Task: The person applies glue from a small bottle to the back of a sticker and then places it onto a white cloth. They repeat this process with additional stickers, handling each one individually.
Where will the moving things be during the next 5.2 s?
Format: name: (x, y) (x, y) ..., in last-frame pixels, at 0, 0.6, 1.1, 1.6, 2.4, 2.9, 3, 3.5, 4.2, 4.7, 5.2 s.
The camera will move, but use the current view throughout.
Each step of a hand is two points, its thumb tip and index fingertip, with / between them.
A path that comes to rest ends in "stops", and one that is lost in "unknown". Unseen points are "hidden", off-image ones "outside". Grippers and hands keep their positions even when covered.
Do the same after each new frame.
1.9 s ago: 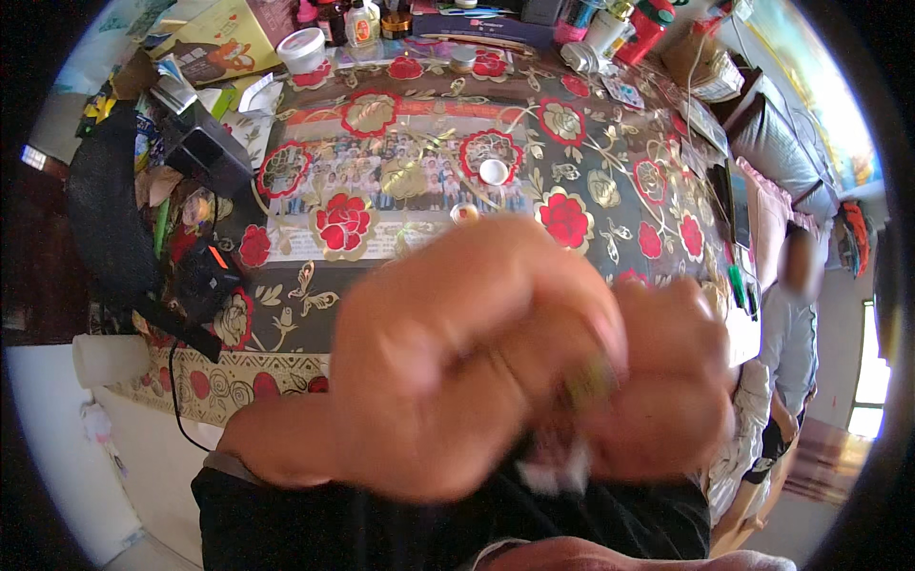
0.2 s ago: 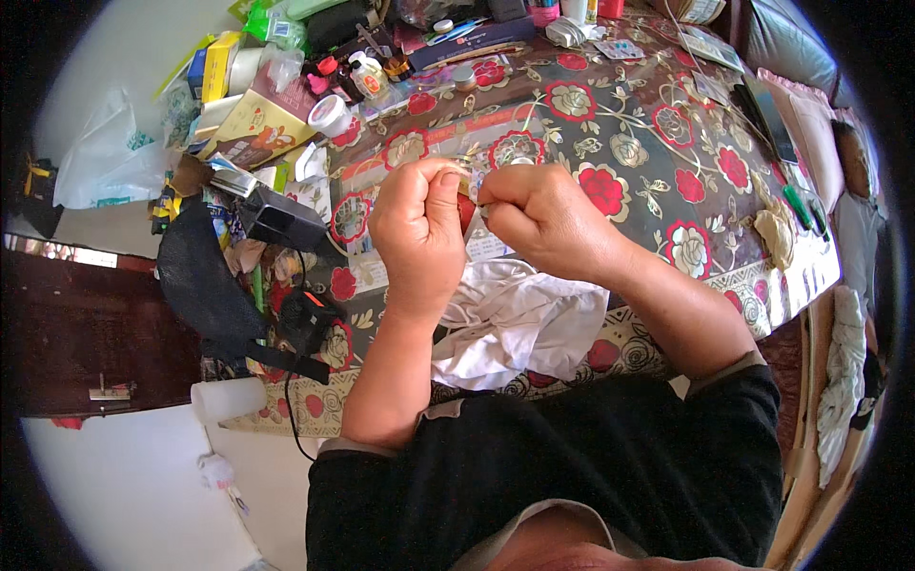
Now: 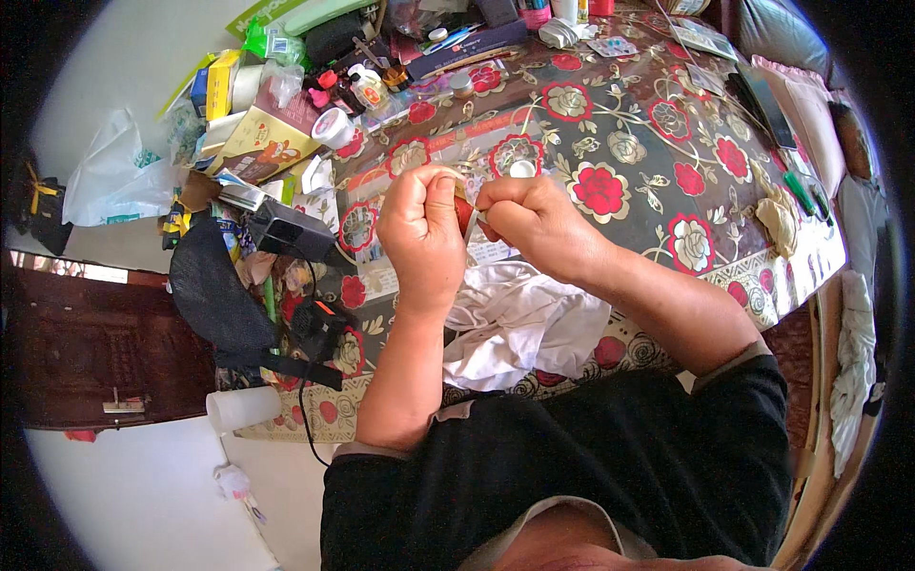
small dark red sachet: (463, 211) (395, 187) (451, 148) (516, 169) (507, 176) (505, 186) (504, 188) (503, 190) (495, 180) (500, 186) (505, 191)
small torn piece of sachet: hidden (465, 285) hidden hidden (554, 218) stops
left hand: (443, 174)/(448, 178) (362, 164)/(379, 162) (435, 150)/(438, 130) (500, 172)/(509, 162) (493, 168)/(493, 168) (493, 172)/(491, 176) (493, 172)/(489, 176) (495, 175)/(486, 178) (479, 167)/(481, 175) (488, 171)/(493, 178) (498, 178)/(494, 180)
right hand: (494, 212)/(484, 226) (485, 286)/(482, 291) (548, 269)/(542, 261) (527, 143)/(522, 170) (508, 155)/(507, 165) (505, 170)/(509, 174) (506, 176)/(510, 175) (500, 175)/(506, 180) (502, 168)/(508, 179) (509, 170)/(515, 174) (511, 174)/(514, 179)

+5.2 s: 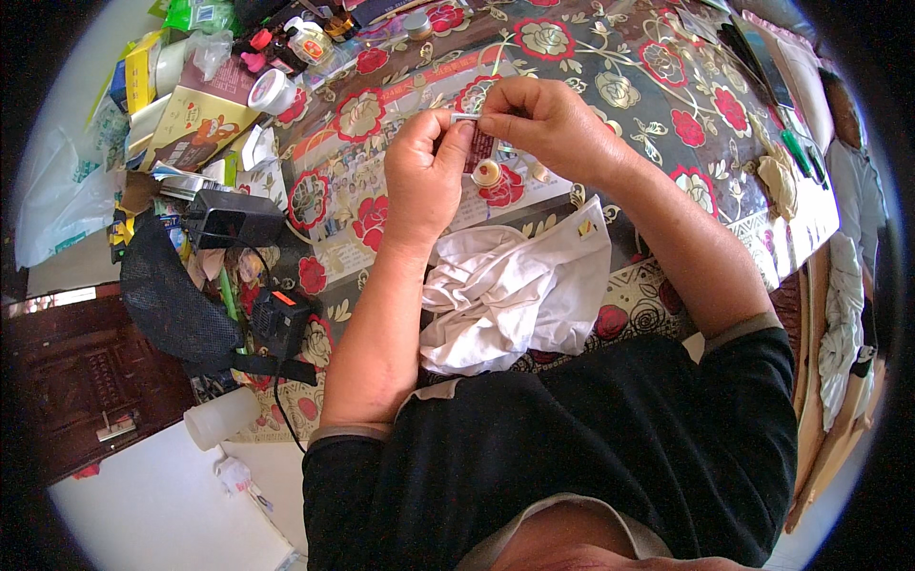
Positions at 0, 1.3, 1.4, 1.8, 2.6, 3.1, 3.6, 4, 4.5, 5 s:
left hand: (468, 127)/(464, 130) (468, 135)/(457, 136) (471, 135)/(459, 136) (471, 134)/(460, 137) (472, 135)/(463, 141) (473, 135)/(466, 142) (469, 141)/(464, 145) (469, 139)/(462, 144) (469, 145)/(462, 150) (473, 148)/(465, 151)
right hand: (484, 122)/(489, 127) (481, 138)/(487, 133) (480, 139)/(486, 135) (477, 139)/(484, 142) (481, 142)/(496, 143) (483, 140)/(491, 141) (476, 135)/(492, 146) (482, 145)/(490, 139) stops

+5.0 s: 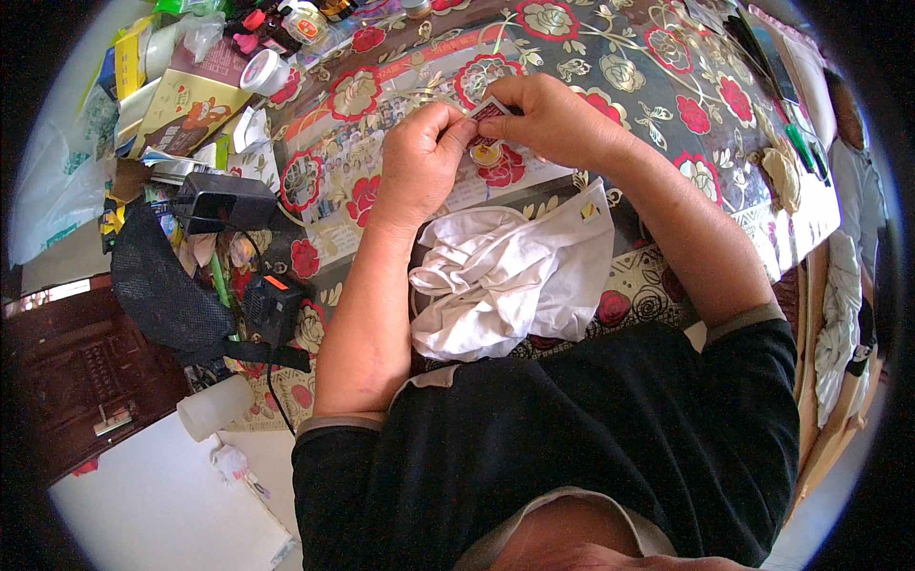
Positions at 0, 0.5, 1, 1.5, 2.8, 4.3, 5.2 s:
left hand: (472, 127)/(464, 130) (473, 130)/(468, 133) (464, 124)/(459, 127) (464, 117)/(466, 121) (478, 111)/(473, 111) (483, 118)/(471, 127) (492, 130)/(471, 139)
right hand: (487, 127)/(491, 120) (488, 127)/(496, 118) (481, 114)/(491, 114) (481, 115)/(494, 119) (480, 126)/(484, 123) (479, 102)/(481, 111) (484, 91)/(487, 96)

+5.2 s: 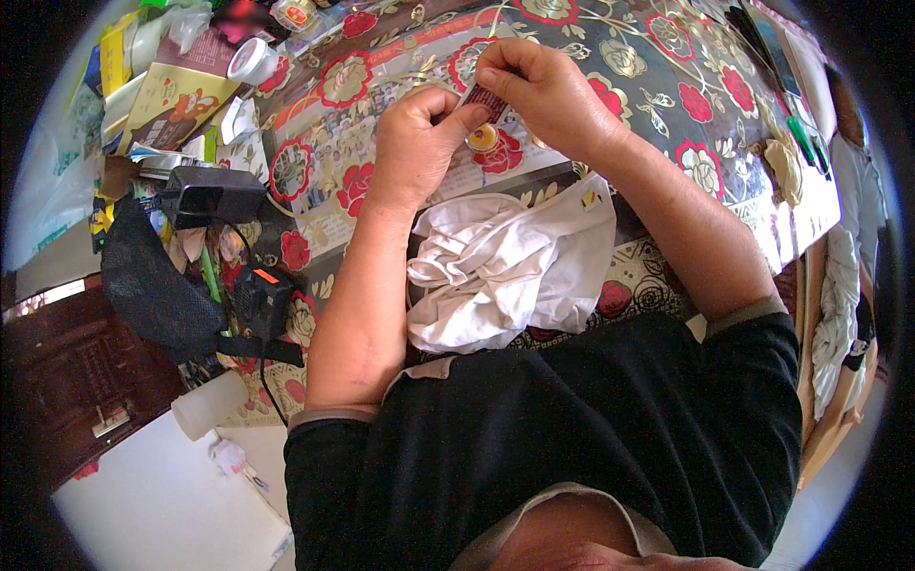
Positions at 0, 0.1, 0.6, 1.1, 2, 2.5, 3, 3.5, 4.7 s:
left hand: (488, 115)/(465, 124) (488, 115)/(465, 124) (484, 120)/(455, 131) (478, 120)/(454, 132) (461, 106)/(455, 110) (465, 106)/(461, 110) (460, 105)/(459, 109) (462, 105)/(461, 109) (476, 114)/(466, 123)
right hand: (479, 74)/(483, 80) (478, 75)/(481, 80) (477, 77)/(482, 81) (478, 80)/(478, 78) (471, 98)/(476, 98) (480, 115)/(485, 104) (479, 111)/(484, 109) (482, 125)/(484, 112) (479, 90)/(485, 99)

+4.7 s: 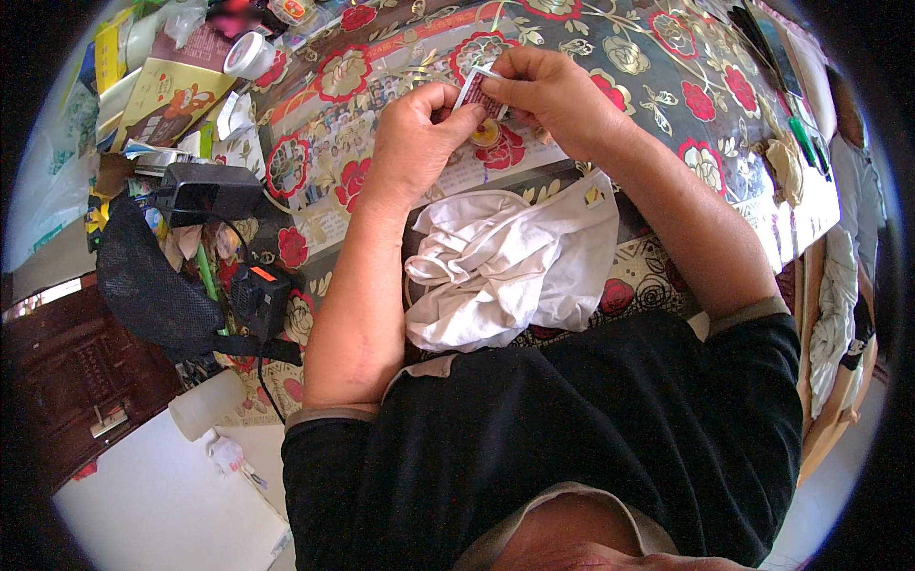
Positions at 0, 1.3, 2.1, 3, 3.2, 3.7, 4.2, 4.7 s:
left hand: (478, 109)/(467, 118) (473, 103)/(464, 109) (461, 98)/(462, 100) (460, 95)/(461, 95) (462, 97)/(462, 97) (464, 99)/(464, 99) (473, 99)/(473, 100) (478, 98)/(473, 97)
right hand: (481, 85)/(487, 95) (482, 90)/(494, 99) (486, 112)/(489, 99) (481, 99)/(484, 96) (481, 102)/(482, 98) (479, 107)/(485, 103) (472, 118)/(475, 111) (479, 129)/(473, 117)

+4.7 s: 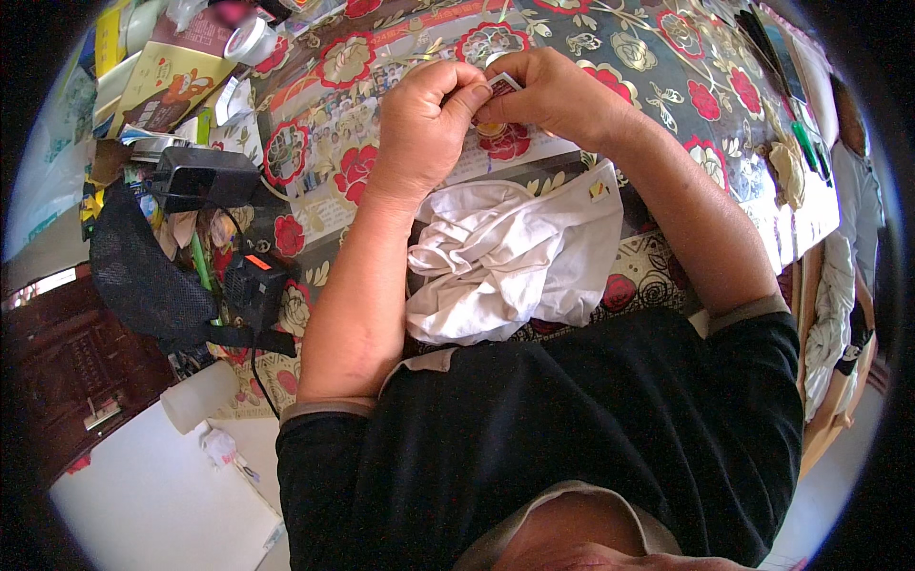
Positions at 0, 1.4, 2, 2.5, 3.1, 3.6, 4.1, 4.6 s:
small dark red sachet: (497, 93) (481, 103) (471, 92) (473, 91) (478, 89) (486, 92) (442, 80) (441, 81)
left hand: (484, 87)/(479, 86) (480, 83)/(473, 85) (462, 69)/(461, 70) (465, 67)/(459, 69) (468, 68)/(462, 69) (476, 74)/(470, 75) (426, 57)/(428, 61) (427, 59)/(430, 67)
right hand: (484, 119)/(478, 107) (484, 96)/(491, 101) (478, 86)/(493, 106) (475, 91)/(494, 114) (471, 95)/(495, 113) (477, 113)/(481, 117) (483, 95)/(479, 116) (523, 127)/(487, 104)

